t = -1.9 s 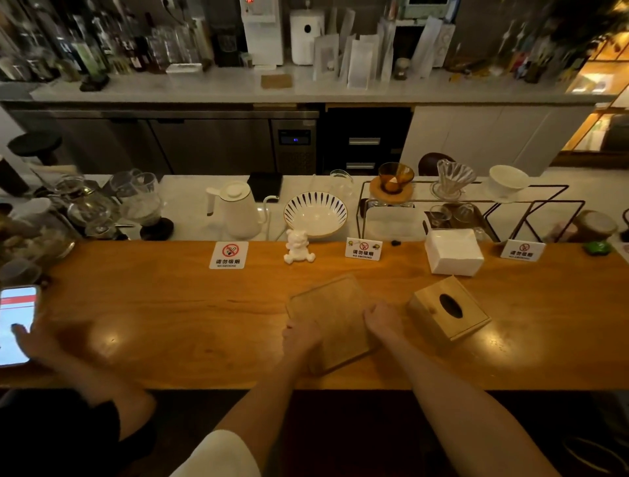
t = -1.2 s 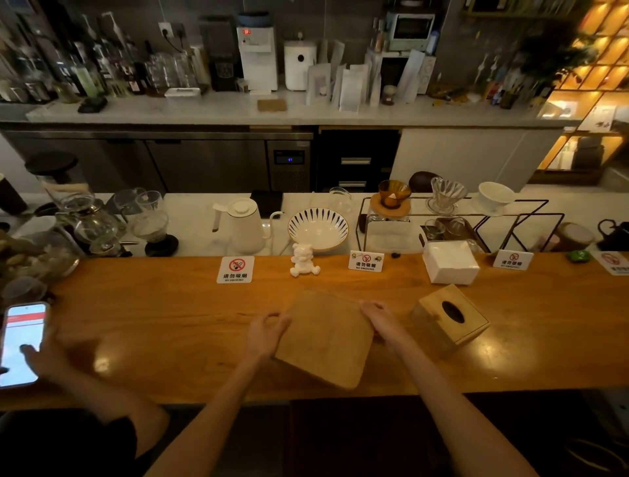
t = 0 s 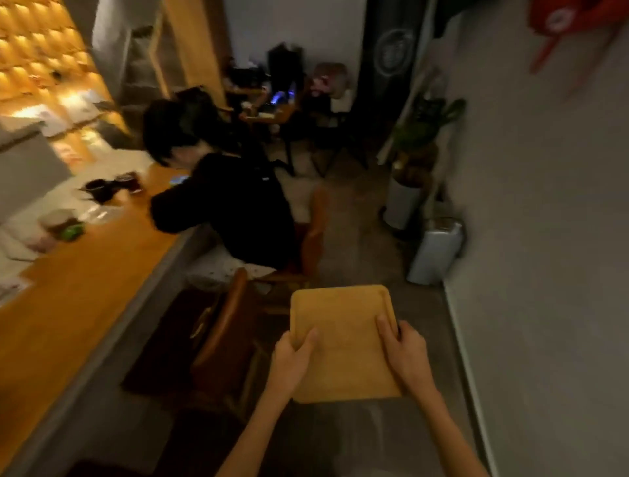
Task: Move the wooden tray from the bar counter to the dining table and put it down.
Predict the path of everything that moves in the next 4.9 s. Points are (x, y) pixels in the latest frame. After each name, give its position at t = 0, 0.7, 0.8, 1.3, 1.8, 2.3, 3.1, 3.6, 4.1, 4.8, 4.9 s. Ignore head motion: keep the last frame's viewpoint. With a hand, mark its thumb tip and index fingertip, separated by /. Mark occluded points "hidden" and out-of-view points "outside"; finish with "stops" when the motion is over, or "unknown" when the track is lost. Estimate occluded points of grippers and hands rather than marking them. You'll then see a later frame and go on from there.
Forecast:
square wooden tray: (344, 343) (413, 201) (413, 186) (390, 134) (343, 105) (300, 87) (206, 99) (195, 117) (211, 135) (214, 148) (213, 149)
left hand: (319, 331)/(308, 332) (394, 190)/(384, 202) (395, 176)/(386, 188) (377, 128)/(369, 140) (333, 101)/(327, 112) (290, 86)/(286, 93) (200, 98)/(201, 105) (204, 111)/(204, 118) (224, 132)/(228, 138) (227, 146)/(230, 151) (227, 147)/(231, 152)
right hand: (381, 318)/(386, 341) (434, 190)/(438, 207) (432, 175)/(435, 189) (402, 122)/(404, 135) (350, 97)/(352, 105) (305, 80)/(306, 87) (201, 89)/(202, 97) (183, 110)/(181, 117) (194, 128)/(192, 133) (196, 141)/(192, 147) (196, 142)/(192, 147)

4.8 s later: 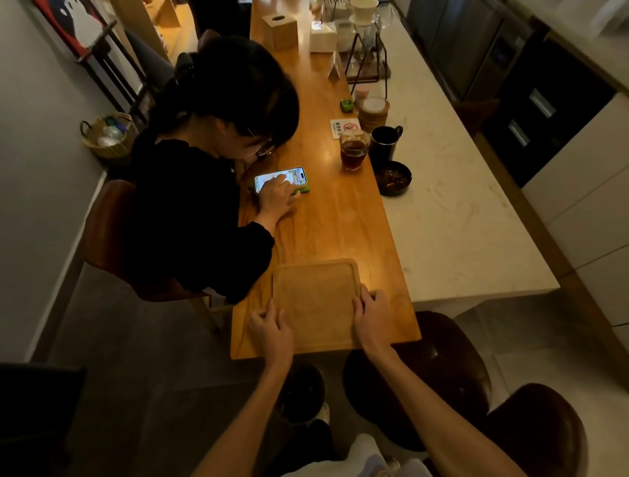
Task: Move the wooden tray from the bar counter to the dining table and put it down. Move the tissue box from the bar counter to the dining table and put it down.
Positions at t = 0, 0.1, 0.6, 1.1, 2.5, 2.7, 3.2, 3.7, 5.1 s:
left hand: (284, 314)/(269, 299) (283, 314)/(269, 300) (294, 354)/(283, 321) (292, 347)/(280, 327) (285, 383)/(280, 339) (281, 383)/(280, 339) (288, 360)/(265, 324) (286, 367)/(269, 336) (72, 432)/(77, 457)
right hand: (357, 296)/(360, 287) (356, 296)/(361, 285) (351, 350)/(354, 316) (353, 351)/(356, 317) (364, 360)/(359, 325) (371, 361)/(361, 325) (355, 351)/(371, 323) (355, 352)/(372, 330) (173, 374)/(188, 396)

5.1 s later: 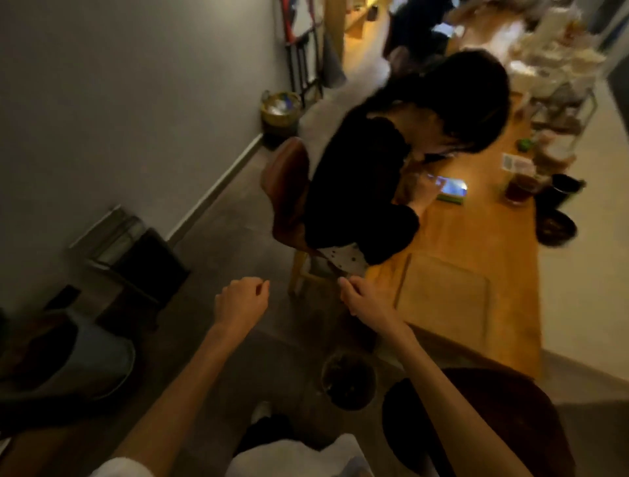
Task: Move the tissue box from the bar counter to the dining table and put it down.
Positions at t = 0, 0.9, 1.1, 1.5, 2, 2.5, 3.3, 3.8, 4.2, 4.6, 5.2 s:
wooden tissue box with oval hole: (475, 62) (475, 62) (475, 62) (475, 62) (475, 62) (475, 62) (475, 62) (479, 61) (481, 72) (479, 67) (438, 58)
left hand: (266, 281)/(261, 300) (146, 93)/(145, 97) (162, 69)/(164, 73) (204, 36)/(206, 41) (290, 10)/(291, 17) outside/(354, 1) (451, 7)/(455, 14) (481, 36)/(478, 42) (481, 50)/(487, 55) (480, 39)/(484, 49) (438, 33)/(443, 43)
right hand: (340, 280)/(343, 302) (195, 90)/(204, 66) (202, 62)/(215, 55) (232, 36)/(243, 35) (305, 12)/(320, 19) outside (445, 6)/(445, 19) (487, 42)/(479, 50) (489, 50)/(480, 59) (484, 49)/(476, 58) (438, 37)/(440, 49)

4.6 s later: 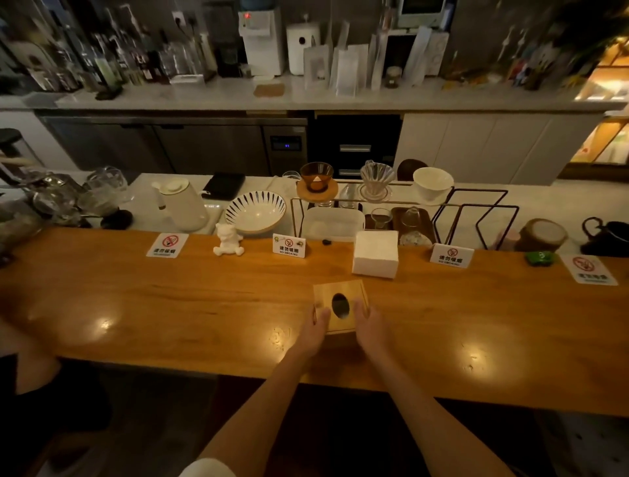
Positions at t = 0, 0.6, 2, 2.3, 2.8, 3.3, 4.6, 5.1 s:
wooden tissue box with oval hole: (340, 309) (303, 402) hidden hidden hidden hidden outside outside
left hand: (329, 306)/(323, 299) (277, 414)/(279, 393) unknown
right hand: (356, 299)/(352, 313) (312, 412)/(318, 401) unknown

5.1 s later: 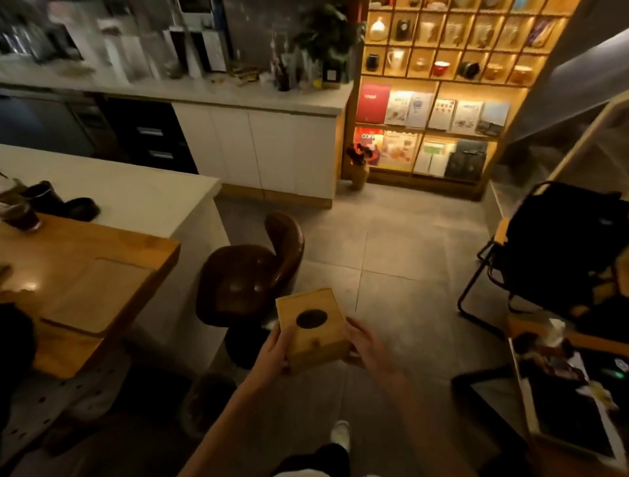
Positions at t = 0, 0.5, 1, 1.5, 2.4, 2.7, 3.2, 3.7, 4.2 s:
wooden tissue box with oval hole: (313, 328) (339, 237) (282, 216) (179, 220) (142, 229) (139, 232) (137, 234) (149, 253) (146, 246)
left hand: (295, 326)/(295, 316) (332, 229)/(318, 234) (276, 216)/(259, 227) (167, 226)/(158, 229) (128, 229)/(120, 239) (125, 234)/(116, 241) (124, 235)/(109, 244) outside (127, 304)/(112, 301)
right hand: (342, 329)/(340, 321) (358, 230)/(353, 234) (295, 207)/(289, 209) (194, 208)/(188, 212) (158, 220)/(155, 223) (154, 221)/(151, 227) (154, 224)/(151, 227) (155, 227)/(150, 223) (174, 247)/(157, 236)

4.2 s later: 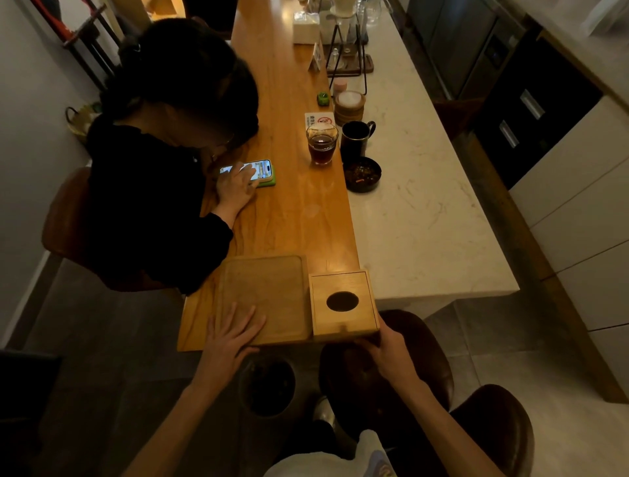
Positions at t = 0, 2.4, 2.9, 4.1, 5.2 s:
left hand: (260, 349)/(264, 319) (319, 353)/(330, 308) (318, 345)/(322, 301) (284, 282)/(296, 288) (339, 326)/(325, 293)
right hand: (358, 341)/(364, 306) (363, 337)/(367, 309) (362, 337)/(366, 309) (396, 290)/(377, 302) (353, 328)/(368, 289)

